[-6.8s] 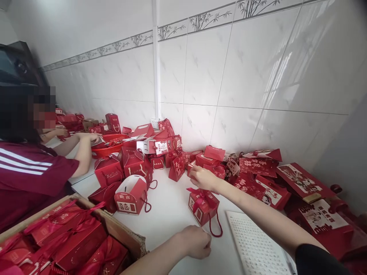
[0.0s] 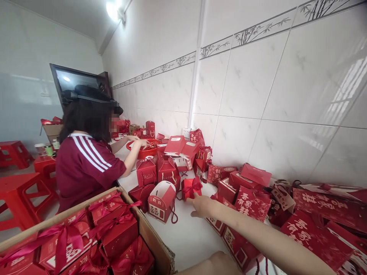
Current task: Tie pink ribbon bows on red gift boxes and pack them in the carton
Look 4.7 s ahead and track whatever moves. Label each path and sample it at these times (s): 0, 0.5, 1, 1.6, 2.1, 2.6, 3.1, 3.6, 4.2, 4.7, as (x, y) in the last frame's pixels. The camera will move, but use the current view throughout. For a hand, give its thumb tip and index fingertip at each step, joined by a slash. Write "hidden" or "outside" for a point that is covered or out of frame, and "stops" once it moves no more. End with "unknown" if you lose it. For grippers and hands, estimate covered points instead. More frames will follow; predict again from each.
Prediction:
red gift box with pink ribbon and gold rope handle: (192, 189) (191, 189) (191, 189) (191, 189) (191, 189) outside outside outside outside outside
right hand: (192, 218)/(186, 205) (199, 182)/(200, 178) (202, 170)/(204, 167) (195, 176)/(195, 171) (195, 195)/(189, 173) outside outside outside outside outside

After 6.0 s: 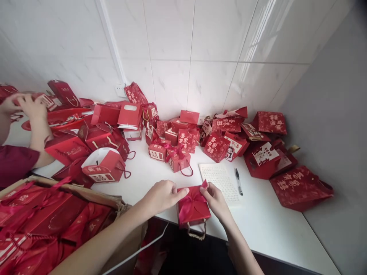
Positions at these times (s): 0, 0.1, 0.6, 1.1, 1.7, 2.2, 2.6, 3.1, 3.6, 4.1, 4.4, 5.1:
red gift box with pink ribbon and gold rope handle: (193, 206) (191, 207) (191, 204) (195, 204) (178, 203) (177, 204) (178, 205) (179, 200) (175, 199) stops
left hand: (187, 192)/(174, 201) (189, 200)/(171, 210) (182, 204)/(169, 207) (158, 178)/(160, 184) (180, 147)/(187, 148) (172, 177)/(168, 181) (177, 191)/(176, 192) (173, 190)/(175, 191) (172, 186)/(172, 189) (172, 184)/(172, 186) (172, 182)/(172, 185) (173, 180)/(173, 183)
right hand: (200, 187)/(206, 196) (201, 187)/(206, 196) (214, 184)/(215, 189) (251, 179)/(252, 184) (196, 147)/(202, 151) (183, 184)/(182, 188) (182, 189)/(182, 193) (184, 189)/(181, 192) (179, 186)/(180, 189) (178, 186)/(176, 185) (179, 182)/(179, 186) (180, 184)/(179, 185)

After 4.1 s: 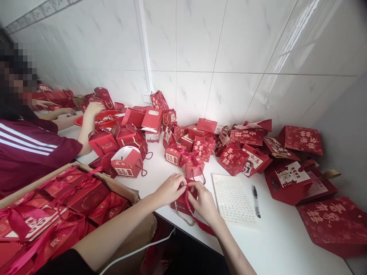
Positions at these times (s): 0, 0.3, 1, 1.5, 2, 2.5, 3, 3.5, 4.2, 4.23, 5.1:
red gift box with pink ribbon and gold rope handle: (185, 202) (185, 200) (186, 201) (185, 199) (184, 199) (185, 195) (185, 194) (184, 194) (182, 193) (182, 193) (183, 196)
left hand: (184, 186)/(184, 189) (185, 185)/(184, 187) (185, 183)/(185, 186) (183, 178)/(182, 180) (186, 180)/(185, 178) (168, 160)/(167, 166) (171, 163)/(174, 166) (178, 171)/(178, 180) (148, 141)/(142, 151) (147, 139)/(141, 150) (168, 150)/(166, 153)
right hand: (190, 189)/(188, 188) (192, 186)/(190, 189) (191, 187)/(191, 188) (194, 190)/(191, 189) (188, 190)/(190, 190) (194, 184)/(196, 188) (217, 176)/(215, 179) (273, 185)/(268, 186) (229, 185)/(230, 188) (228, 185)/(229, 188) (273, 203)/(267, 202)

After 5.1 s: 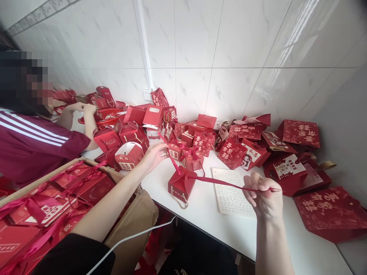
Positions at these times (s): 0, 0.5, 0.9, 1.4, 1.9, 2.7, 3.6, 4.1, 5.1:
left hand: (168, 144)/(166, 147) (166, 147)/(167, 146) (170, 147)/(170, 146) (175, 138)/(176, 136) (174, 138)/(170, 135) (167, 166)/(167, 163) (163, 133)/(160, 132) (169, 142)/(168, 139) (181, 139)/(183, 137)
right hand: (263, 188)/(259, 189) (242, 172)/(241, 175) (194, 179)/(195, 185) (196, 181)/(199, 193) (202, 184)/(206, 194) (228, 190)/(235, 196) (218, 194)/(217, 197) (231, 172)/(230, 172) (194, 137)/(196, 137)

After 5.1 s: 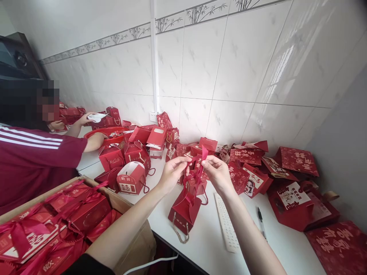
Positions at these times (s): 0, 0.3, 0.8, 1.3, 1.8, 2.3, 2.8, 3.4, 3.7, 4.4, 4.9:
left hand: (189, 163)/(190, 161) (190, 166)/(192, 163) (190, 164)/(194, 163) (187, 160)/(190, 164) (180, 155)/(184, 158) (188, 165)/(188, 171) (180, 160)/(184, 163) (149, 182)/(147, 187) (144, 190)/(145, 184) (178, 201)/(172, 208) (177, 201)/(168, 207)
right hand: (202, 162)/(203, 161) (201, 161)/(202, 158) (188, 166)/(192, 161) (193, 159)/(191, 163) (190, 174)/(184, 177) (185, 174)/(186, 170) (192, 166)/(187, 165) (223, 191)/(225, 187) (228, 203)/(231, 197) (193, 195)/(196, 205) (193, 203)/(197, 206)

